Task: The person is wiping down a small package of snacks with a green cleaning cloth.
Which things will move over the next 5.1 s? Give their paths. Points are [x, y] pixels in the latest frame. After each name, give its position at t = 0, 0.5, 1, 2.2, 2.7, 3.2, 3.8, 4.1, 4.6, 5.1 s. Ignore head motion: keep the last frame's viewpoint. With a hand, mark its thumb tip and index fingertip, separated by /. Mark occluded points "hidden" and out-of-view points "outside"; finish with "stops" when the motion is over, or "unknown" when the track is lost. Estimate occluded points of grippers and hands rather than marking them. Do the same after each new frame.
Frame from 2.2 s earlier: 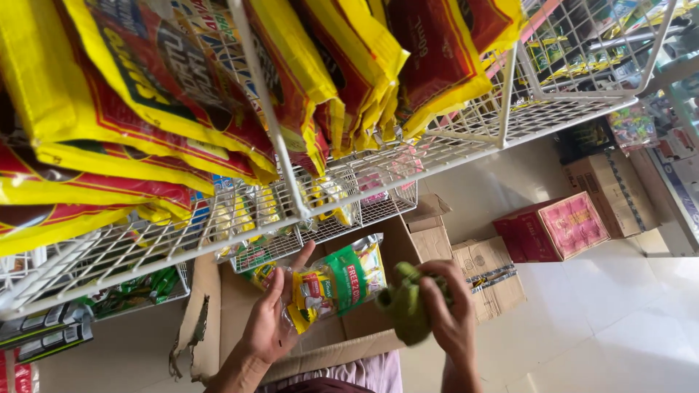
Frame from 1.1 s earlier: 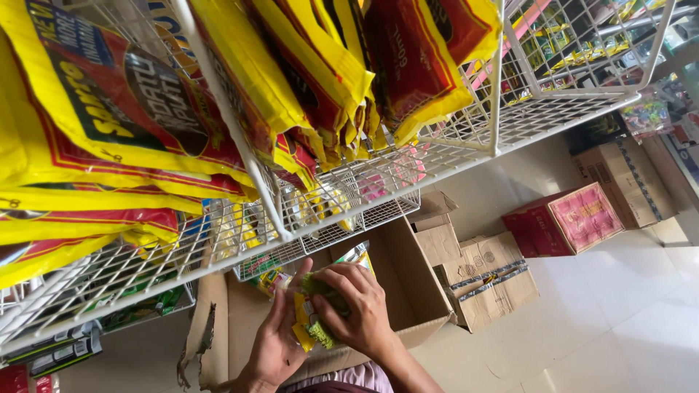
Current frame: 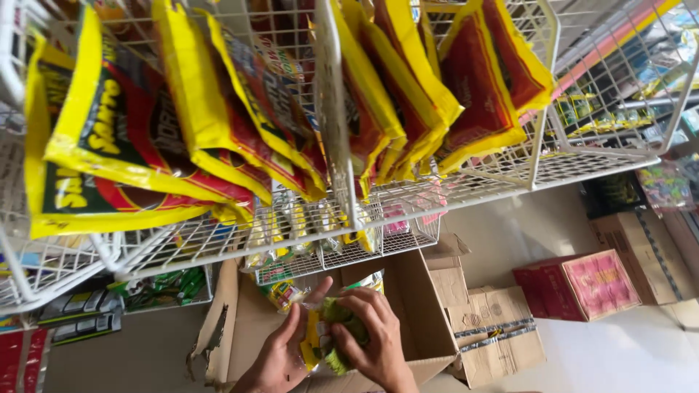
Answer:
clear packet of yellow cubes with green band: [328, 321] [319, 330] [321, 330] [323, 331] [328, 311] [330, 319] [335, 298] [324, 301] [323, 316] [325, 327]
green cleaning cloth: [343, 333] [345, 331] [347, 327] [353, 324] [313, 342] [350, 304] [308, 334] [326, 322] [344, 303] [347, 302]
left hand: [298, 303]/[331, 282] [288, 308]/[325, 283] [284, 308]/[323, 285] [281, 308]/[321, 285] [281, 300]/[317, 278] [299, 299]/[329, 274] [304, 303]/[317, 275] [291, 298]/[318, 273] [290, 301]/[322, 274] [300, 317]/[328, 284]
right hand: [334, 329]/[338, 302] [335, 323]/[336, 298] [342, 318]/[342, 296] [346, 309]/[348, 290] [302, 347]/[310, 312] [365, 286]/[363, 282] [304, 349]/[304, 314] [329, 314]/[332, 291] [351, 297]/[351, 274] [352, 282]/[347, 268]

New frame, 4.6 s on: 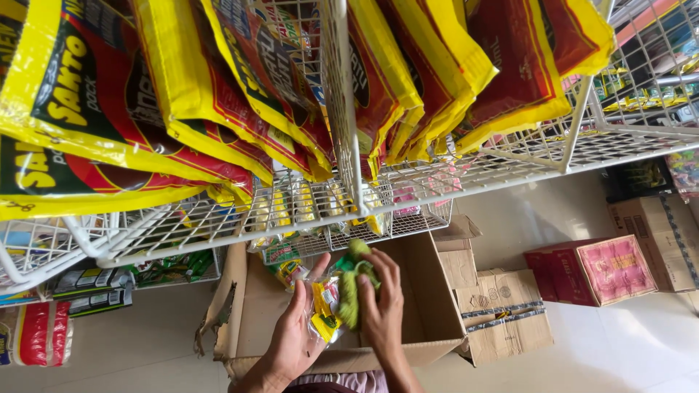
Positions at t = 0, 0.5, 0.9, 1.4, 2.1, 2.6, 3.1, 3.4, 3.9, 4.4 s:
clear packet of yellow cubes with green band: [332, 297] [334, 308] [340, 303] [340, 306] [342, 309] [335, 305] [324, 302] stops
green cleaning cloth: [354, 285] [357, 283] [373, 285] [393, 292] [395, 295] [385, 292] [343, 297] [329, 312] [342, 314] [341, 316]
left hand: [300, 280]/[332, 255] [310, 297]/[338, 265] [302, 298]/[335, 267] [298, 289]/[333, 267] [298, 291]/[335, 270] [292, 280]/[330, 263] [302, 281]/[335, 261] [296, 285]/[324, 261] [290, 281]/[324, 259] [283, 283]/[318, 260]
right hand: [361, 279]/[362, 256] [362, 264]/[358, 249] [382, 260]/[371, 248] [387, 261]/[376, 254] [386, 267]/[378, 261] [385, 268]/[379, 261] [349, 289]/[355, 273] [330, 301]/[333, 281] [348, 311]/[348, 293] [344, 312]/[342, 288]

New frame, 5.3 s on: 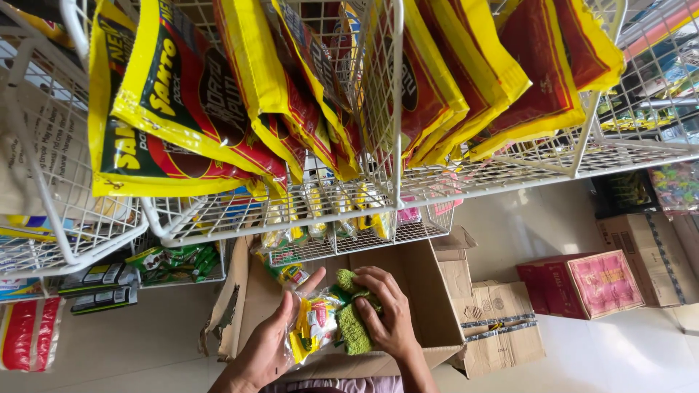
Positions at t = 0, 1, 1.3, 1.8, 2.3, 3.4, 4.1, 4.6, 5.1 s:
clear packet of yellow cubes with green band: [324, 317] [330, 315] [327, 306] [325, 308] [324, 319] [325, 329] [326, 336] [305, 324] [308, 326]
green cleaning cloth: [354, 318] [359, 302] [334, 316] [351, 300] [352, 297] [369, 292] [367, 290] [321, 323] [332, 315]
left hand: [289, 291]/[326, 271] [291, 290]/[329, 269] [303, 302]/[331, 276] [286, 293]/[319, 263] [298, 309]/[325, 271] [288, 315]/[324, 283] [285, 318]/[324, 290] [277, 307]/[307, 276] [276, 311]/[310, 282]
right hand: [356, 300]/[353, 279] [366, 284]/[362, 268] [346, 300]/[343, 286] [361, 287]/[359, 271] [364, 278]/[355, 267] [373, 264]/[366, 260] [373, 257]/[366, 252] [331, 315]/[331, 298] [337, 283]/[334, 274]

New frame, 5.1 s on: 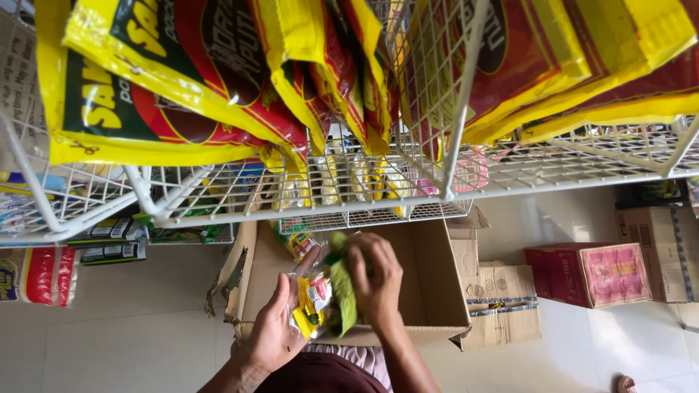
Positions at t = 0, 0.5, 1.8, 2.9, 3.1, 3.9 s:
clear packet of yellow cubes with green band: [318, 293] [327, 279] [324, 294] [319, 283] [321, 279] [341, 273]
green cleaning cloth: [343, 284] [312, 309] [366, 284] [364, 246] [341, 272] [348, 284]
left hand: [286, 274]/[324, 248] [284, 269]/[319, 248] [279, 265]/[321, 245] [279, 270]/[312, 236] [288, 268]/[317, 236] [302, 278]/[333, 245]
right hand: [351, 252]/[349, 243] [316, 285]/[320, 268] [389, 248]/[393, 234] [361, 253]/[367, 229] [339, 292]/[339, 258] [328, 296]/[340, 271]

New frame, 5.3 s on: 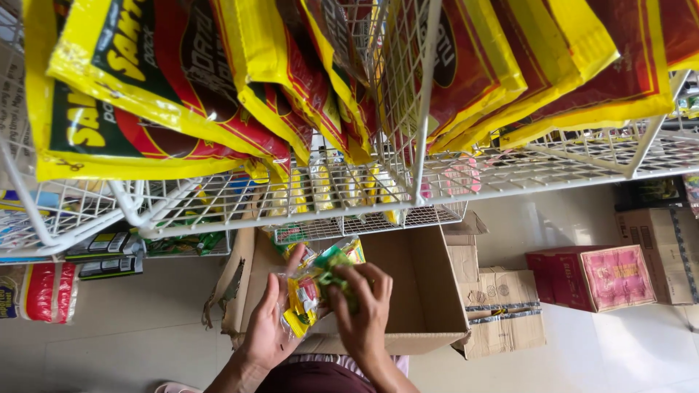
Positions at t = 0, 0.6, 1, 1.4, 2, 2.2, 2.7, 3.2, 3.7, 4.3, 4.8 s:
clear packet of yellow cubes with green band: [321, 282] [323, 280] [333, 275] [325, 281] [320, 286] [324, 286] [335, 288] [357, 292] [376, 285] [401, 303] [402, 307]
green cleaning cloth: [341, 284] [363, 271] [313, 305] [338, 278] [348, 270] [369, 257] [387, 256] [404, 254] [422, 253] stops
left hand: [277, 274]/[305, 243] [272, 263]/[302, 237] [278, 266]/[309, 245] [280, 270]/[311, 245] [276, 275]/[307, 250] [271, 272]/[305, 248] [274, 271]/[307, 247] [298, 273]/[331, 250] [336, 278]/[357, 254] [356, 294]/[401, 313] [381, 319]/[405, 316]
right hand: [332, 288]/[339, 269] [356, 276]/[365, 255] [301, 319]/[301, 295] [331, 283]/[337, 261] [342, 269]/[346, 252] [361, 254]/[363, 241] [371, 277]/[373, 247] [411, 266]/[381, 261] [417, 283]/[414, 262] [438, 282]/[443, 248] [432, 274]/[434, 251]

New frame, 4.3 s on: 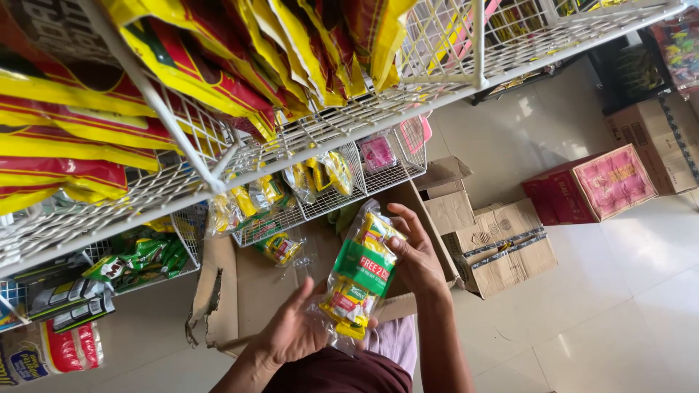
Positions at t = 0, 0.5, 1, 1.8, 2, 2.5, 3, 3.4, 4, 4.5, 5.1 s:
clear packet of yellow cubes with green band: [360, 273] [364, 277] [368, 254] [361, 277] [364, 275] [375, 218] [381, 170] [370, 157] [368, 153] stops
left hand: [309, 278]/[363, 283] [339, 295]/[370, 284] [318, 273]/[355, 263] [348, 285]/[365, 268] [356, 275]/[371, 261] [384, 231]/[380, 213] [420, 196]/[401, 168] [394, 177]/[364, 133] [389, 182]/[366, 143] [395, 165]/[363, 125] [380, 163]/[365, 127]
right hand: [391, 242]/[393, 207] [388, 236]/[387, 213] [411, 227]/[407, 214] [382, 236]/[381, 204] [378, 232]/[376, 200] [366, 278]/[402, 215] [390, 221]/[409, 162] [374, 175]/[379, 138] [376, 179]/[376, 139] [380, 182]/[382, 141] [384, 184]/[386, 148]

